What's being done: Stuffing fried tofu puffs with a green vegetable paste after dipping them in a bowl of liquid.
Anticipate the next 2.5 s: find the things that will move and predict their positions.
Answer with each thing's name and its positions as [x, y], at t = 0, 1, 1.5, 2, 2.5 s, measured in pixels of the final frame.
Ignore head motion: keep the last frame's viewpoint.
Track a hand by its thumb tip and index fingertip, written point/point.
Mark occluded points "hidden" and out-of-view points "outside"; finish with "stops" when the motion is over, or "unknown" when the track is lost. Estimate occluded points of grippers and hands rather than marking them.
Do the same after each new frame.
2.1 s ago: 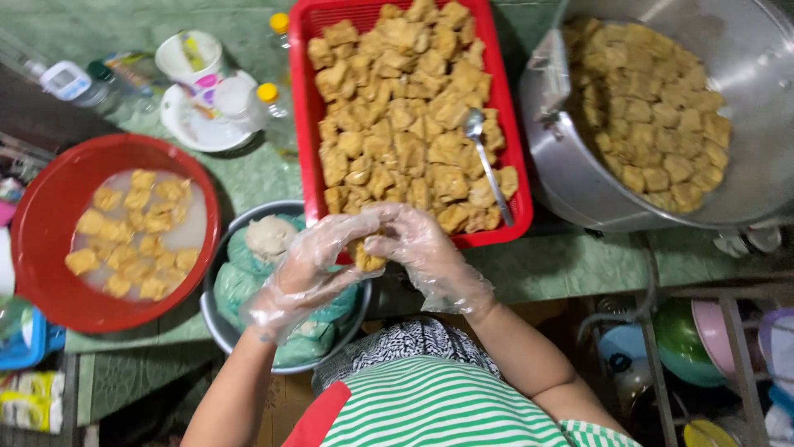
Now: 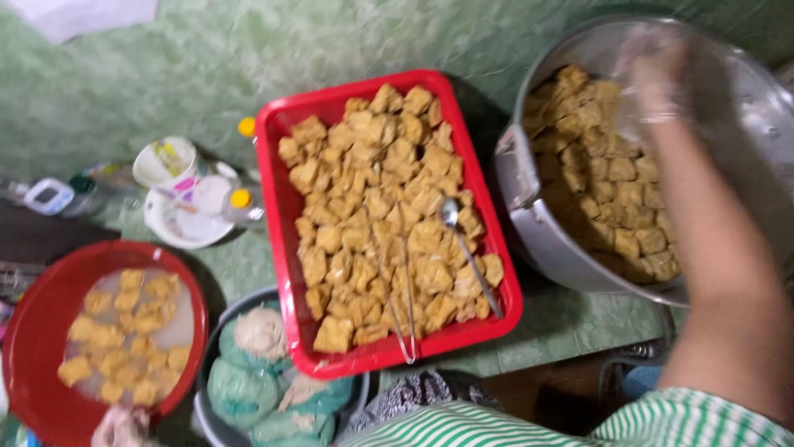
fried tofu puff: hidden [156, 382] [153, 369] [151, 358] [129, 349]
left hand: [125, 407]/[136, 403] [151, 388]/[155, 378] [171, 350]/[166, 353] [143, 348]/[142, 338] [106, 384]/[106, 363]
right hand: [629, 60]/[626, 50] [194, 424]/[195, 409] [247, 376]/[266, 343] [274, 350]/[273, 344] [287, 347]/[289, 333]

